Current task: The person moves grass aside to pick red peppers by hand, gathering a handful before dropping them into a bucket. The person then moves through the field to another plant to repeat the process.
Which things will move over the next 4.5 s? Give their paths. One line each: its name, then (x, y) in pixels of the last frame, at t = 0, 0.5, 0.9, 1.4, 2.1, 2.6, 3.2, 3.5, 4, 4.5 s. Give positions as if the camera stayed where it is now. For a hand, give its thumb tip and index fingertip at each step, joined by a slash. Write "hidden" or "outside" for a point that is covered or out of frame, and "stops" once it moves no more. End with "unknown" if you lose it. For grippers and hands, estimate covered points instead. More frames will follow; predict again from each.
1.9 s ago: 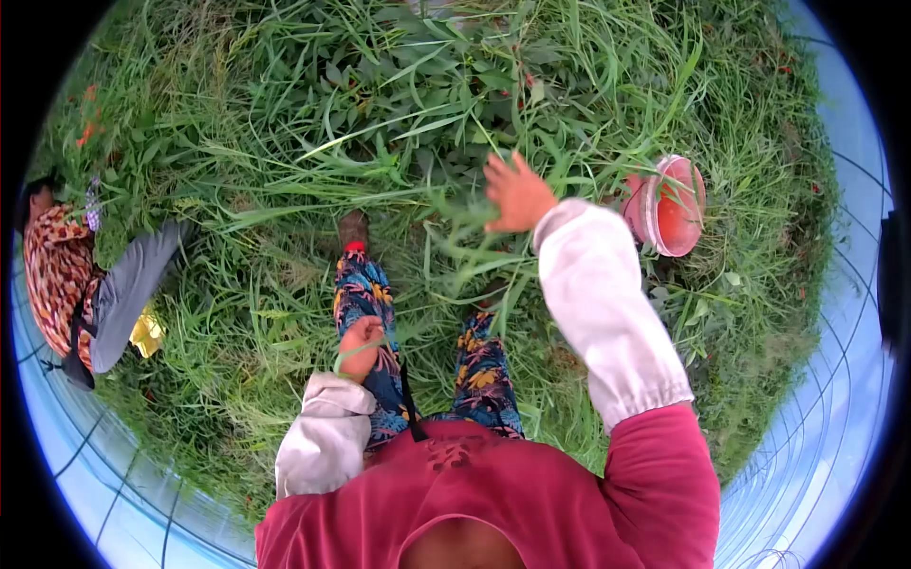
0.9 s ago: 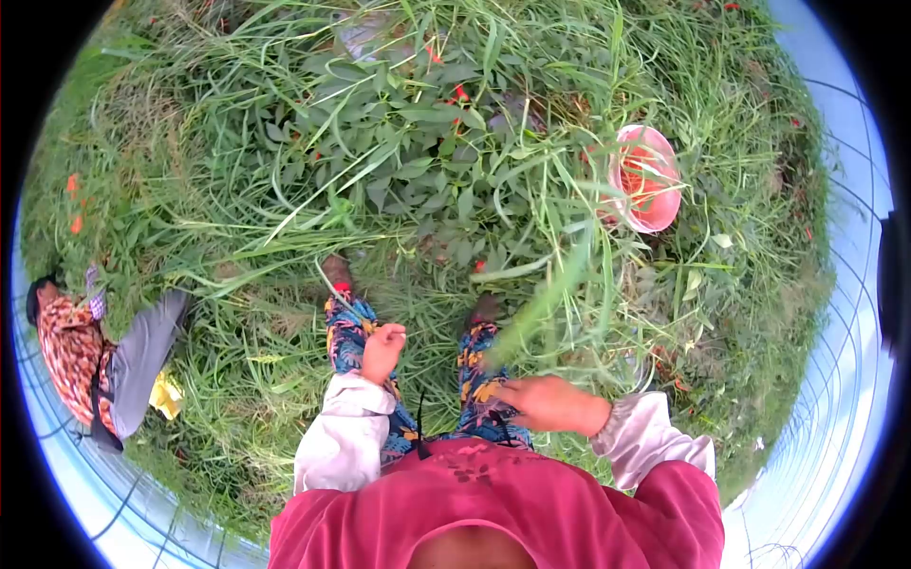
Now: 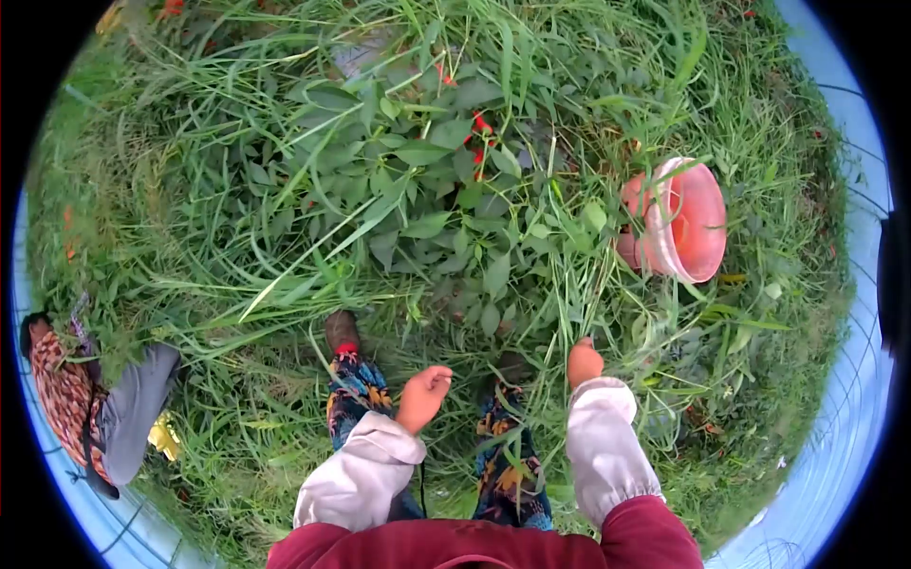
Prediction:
handful of red chili peppers: hidden hidden hidden (531, 121) (385, 310) (388, 318) (388, 322) (390, 319) (390, 315) (390, 311)
red chili pepper: hidden hidden hidden hidden hidden (410, 201) (410, 201) (410, 201) (459, 201) (381, 264)
clump of long grass: (581, 277) (552, 289) (552, 289) (552, 289) (552, 289) hidden hidden hidden hidden hidden
left hand: (446, 380)/(447, 373) (417, 309)/(424, 306) (411, 300)/(418, 297) (414, 303)/(421, 300) (393, 292)/(406, 293) (394, 301)/(403, 302) stops
right hand: (578, 351)/(592, 339) (607, 362)/(642, 330) (487, 125)/(508, 130) (521, 126)/(522, 134) (405, 305)/(400, 290) (510, 198)/(513, 199) (501, 208)/(506, 206) (453, 332)/(454, 329) (478, 212)/(500, 218) (439, 292)/(450, 281)

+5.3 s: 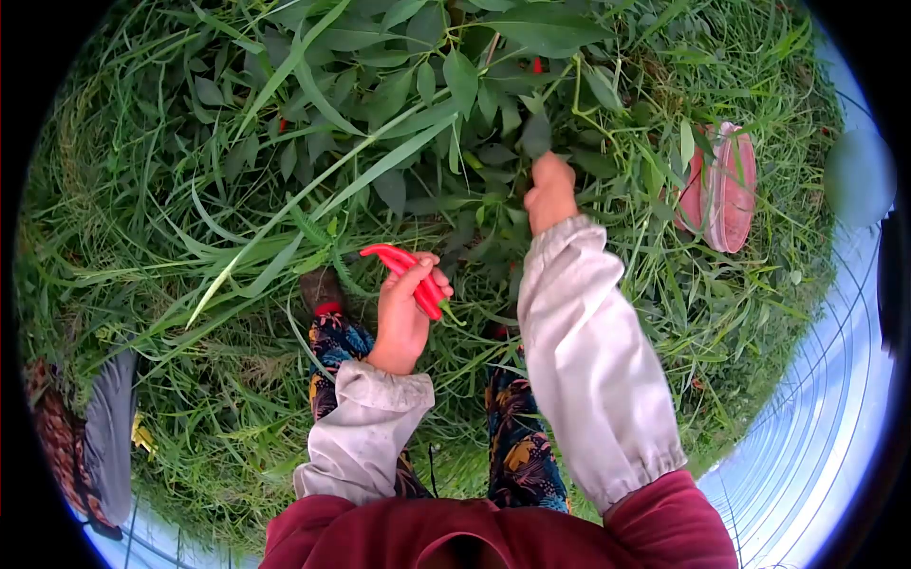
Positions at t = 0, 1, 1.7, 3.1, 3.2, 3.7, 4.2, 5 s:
handful of red chili peppers: (413, 276) (409, 276) (396, 284) (413, 275) (411, 275) (411, 271) (403, 271) (411, 279)
left hand: (425, 262)/(431, 260) (434, 269)/(429, 266) (412, 277)/(413, 276) (424, 263)/(422, 255) (421, 263)/(420, 256) (422, 260)/(421, 253) (415, 261)/(414, 256) (415, 268)/(419, 261)
right hand: (522, 151)/(524, 159) (534, 93)/(535, 105) (530, 78)/(545, 95) (494, 115)/(495, 96) (488, 151)/(486, 142) (504, 96)/(502, 94) (497, 40)/(495, 36) (517, 207)/(530, 190)

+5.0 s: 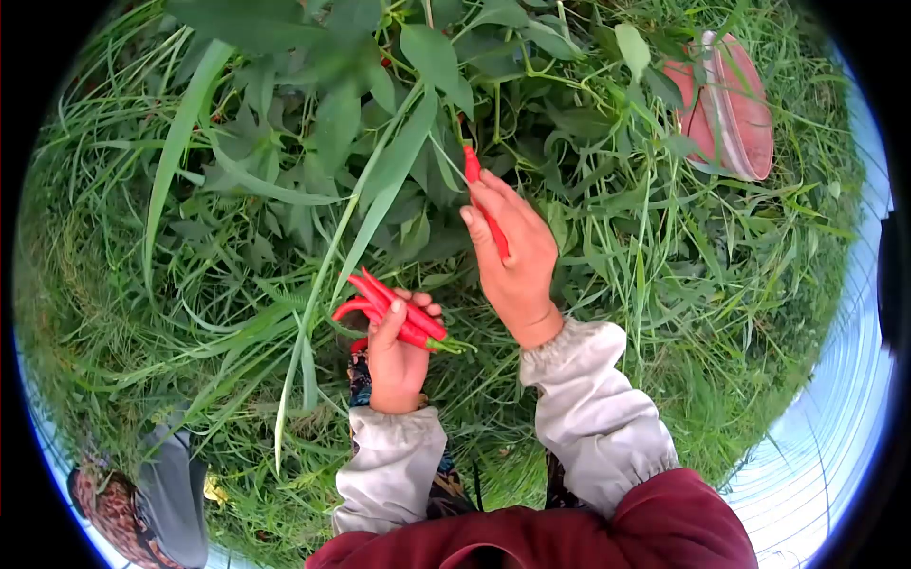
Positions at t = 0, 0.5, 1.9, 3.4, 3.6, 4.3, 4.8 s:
handful of red chili peppers: (397, 314) (397, 308) (395, 313) (516, 323) (512, 342) (797, 161) hidden
red chili pepper: (484, 203) (423, 308) hidden hidden hidden hidden hidden
left hand: (397, 303)/(403, 294) (401, 299)/(389, 277) (412, 311)/(405, 283) (417, 314)/(455, 274) (442, 305)/(466, 292) (422, 290)/(434, 280) (400, 297)/(410, 287)
right hand: (473, 213)/(483, 187) (454, 321)/(417, 289) (418, 286)/(423, 264) (505, 356)/(497, 310) (503, 382)/(489, 343) (798, 135)/(791, 134) (711, 174)/(720, 153)

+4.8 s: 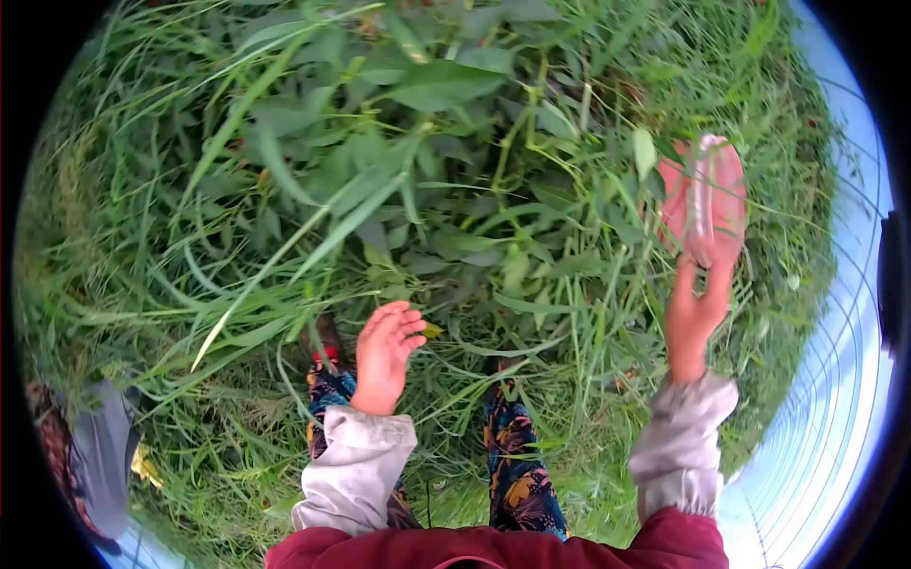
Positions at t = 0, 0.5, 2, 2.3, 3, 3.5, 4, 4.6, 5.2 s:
handful of red chili peppers: hidden hidden (478, 34) (476, 21) (487, 39) (472, 24) (442, 10) (475, 51) (289, 304)
leafy pepper plant: (463, 128) (400, 119) (234, 156) stops
left hand: (395, 313)/(404, 306) (373, 318)/(382, 315) (368, 311)/(375, 306) (346, 300)/(354, 294) (346, 298)/(356, 293) (342, 303)/(350, 296) (341, 302)/(350, 296) (351, 298)/(359, 291) (319, 293)/(336, 297)
right hand: (681, 259)/(691, 244) outside (499, 79)/(509, 78) (473, 46)/(494, 37) (466, 55)/(482, 64) (475, 47)/(487, 44) (431, 40)/(461, 34) (461, 67)/(480, 69) (289, 316)/(286, 293)

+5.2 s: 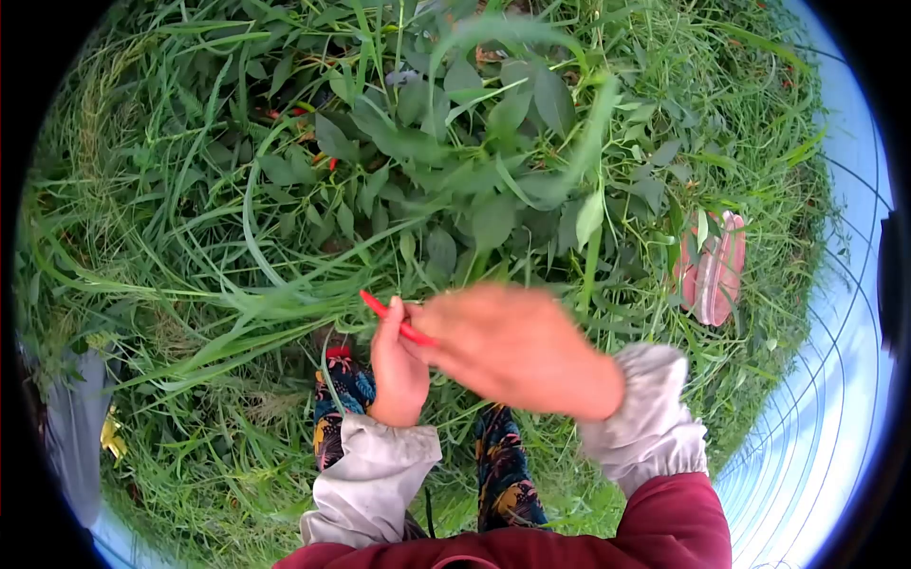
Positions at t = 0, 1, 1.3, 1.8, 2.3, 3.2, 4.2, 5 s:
handful of red chili peppers: (394, 319) (398, 325) (396, 322) (394, 318) (407, 318) (411, 335) (412, 347) (424, 341)
red chili pepper: hidden (559, 116) (559, 116) (547, 128) (539, 212) (432, 386) hidden hidden
left hand: (393, 302)/(412, 310) (413, 312)/(417, 325) (412, 311)/(415, 321) (412, 307)/(413, 314) (427, 310)/(432, 318) (431, 328)/(440, 326) (426, 329)/(427, 326) (457, 341)/(451, 323)
right hand: (437, 342)/(439, 318) (538, 198)/(537, 191) (543, 146)/(553, 147) (544, 126)/(543, 114) (562, 235)/(571, 221) (459, 351)/(445, 331) (502, 180)/(508, 169) (464, 350)/(473, 332)

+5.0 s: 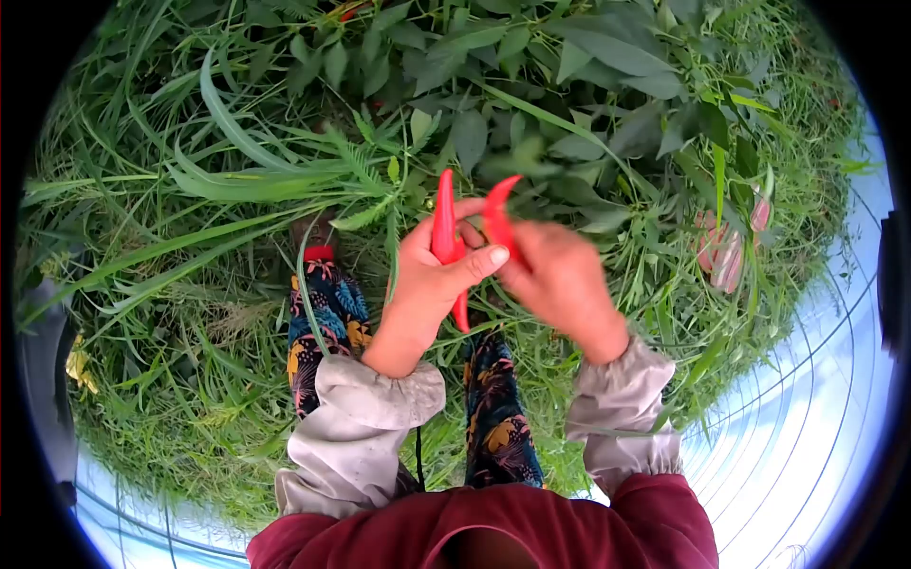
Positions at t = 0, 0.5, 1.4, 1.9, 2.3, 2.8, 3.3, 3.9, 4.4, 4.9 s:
handful of red chili peppers: (448, 242) (450, 259) (446, 257) (442, 242) (412, 241) (327, 210) (300, 203) (292, 215) (341, 212) (366, 216)
red chili pepper: hidden hidden (587, 90) (471, 229) hidden hidden hidden hidden hidden hidden
leafy pepper plant: (548, 85) (548, 85) (548, 85) (548, 85) (548, 85) (495, 6) (524, 52) (378, 21) (568, 99) (559, 99)
left hand: (493, 247)/(484, 222) (467, 234)/(458, 233) (469, 237)/(458, 238) (488, 242)/(464, 209) (443, 233)/(425, 218) (347, 190)/(338, 171) (313, 174)/(309, 161) (307, 186)/(302, 173) (360, 191)/(353, 176) (393, 197)/(383, 183)
right hand: (497, 261)/(512, 238) (509, 74)/(515, 52) (562, 86)/(556, 77) (482, 253)/(485, 228) (435, 105)/(420, 80) (387, 55)/(376, 37) (479, 135)/(475, 112) outside (650, 184)/(660, 164) (614, 176)/(626, 149)

